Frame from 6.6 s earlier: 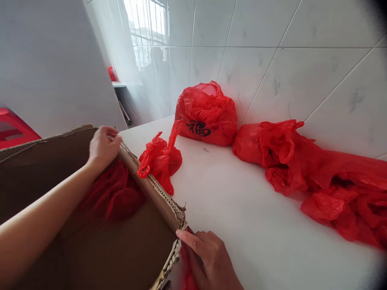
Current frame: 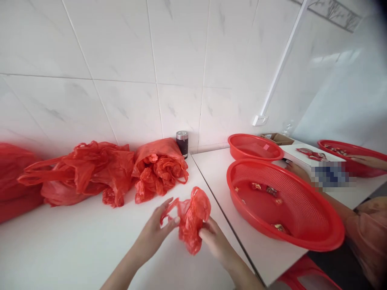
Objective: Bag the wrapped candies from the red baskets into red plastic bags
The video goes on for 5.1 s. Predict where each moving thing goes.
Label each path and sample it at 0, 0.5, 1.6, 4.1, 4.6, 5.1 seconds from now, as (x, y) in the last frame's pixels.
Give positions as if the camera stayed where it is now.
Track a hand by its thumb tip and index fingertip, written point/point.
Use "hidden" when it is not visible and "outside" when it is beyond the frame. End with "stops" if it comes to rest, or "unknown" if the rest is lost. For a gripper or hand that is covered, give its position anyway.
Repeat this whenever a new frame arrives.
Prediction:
red plastic bag: (193, 219) (163, 259) hidden (169, 272) hidden hidden
large red basket: (281, 203) (281, 203) (271, 204) (267, 209) stops
handful of wrapped candies: (267, 191) (267, 191) (267, 191) (267, 191) (242, 220) (247, 229)
left hand: (176, 211)/(175, 197) (130, 250)/(133, 246) unknown
right hand: (197, 230)/(190, 221) (215, 243)/(216, 244) (239, 223)/(235, 210) (204, 219)/(196, 211) (259, 243)/(237, 201) (241, 230)/(230, 224)

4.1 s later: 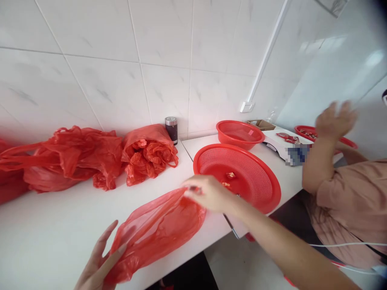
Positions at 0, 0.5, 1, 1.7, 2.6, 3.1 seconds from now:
red plastic bag: (160, 232) hidden hidden (229, 247) (198, 228) (186, 225)
handful of wrapped candies: (229, 180) (225, 194) (229, 200) (216, 192) (193, 209) (184, 214)
right hand: (189, 190)/(183, 186) (236, 208)/(220, 178) (223, 200)/(214, 197) (208, 198)/(209, 190) (188, 215)/(184, 209) (217, 179)/(213, 178)

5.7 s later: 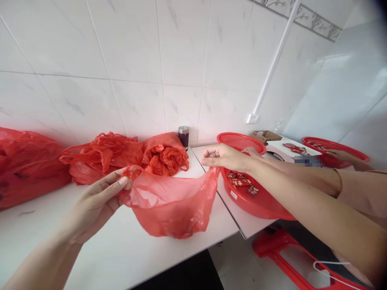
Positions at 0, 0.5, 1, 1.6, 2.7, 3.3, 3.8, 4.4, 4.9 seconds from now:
red plastic bag: (174, 205) (170, 198) (158, 219) (159, 215) (163, 221) (167, 213) (171, 218) (174, 214) (170, 215)
handful of wrapped candies: (181, 219) (176, 209) (162, 233) (159, 225) (163, 226) (166, 218) (171, 223) (174, 214) (170, 220)
left hand: (128, 182)/(133, 173) (122, 178)/(127, 175) (170, 175)/(170, 179) (168, 193)/(170, 202) (142, 218)/(146, 223) (145, 210)/(150, 209) (158, 204)/(163, 200) (160, 202)/(161, 200) (152, 209)/(154, 204)
right hand: (202, 165)/(203, 167) (206, 151)/(201, 153) (151, 169)/(144, 162) (171, 181)/(167, 177) (175, 199)/(183, 196) (186, 194)/(187, 194) (183, 203)/(183, 201) (193, 201)/(190, 198) (193, 200)/(192, 206)

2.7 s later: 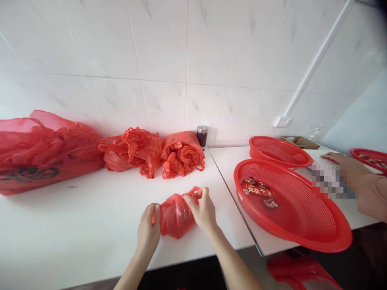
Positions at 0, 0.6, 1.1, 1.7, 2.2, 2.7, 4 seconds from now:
red plastic bag: (177, 215) (180, 208) (184, 214) (187, 210) (183, 211) (182, 213) (26, 230)
handful of wrapped candies: (177, 220) (179, 213) (184, 219) (187, 210) (182, 215) (184, 217) (20, 236)
left hand: (157, 208)/(161, 214) (161, 202)/(165, 202) (173, 198)/(177, 195) (174, 196)/(175, 195) (167, 202)/(169, 198) (153, 204)/(154, 212) (127, 188)/(127, 184)
right hand: (189, 196)/(197, 195) (201, 193)/(202, 193) (197, 202)/(197, 200) (207, 202)/(204, 198) (207, 200)/(205, 206) (211, 196)/(217, 205) (178, 169)/(177, 165)

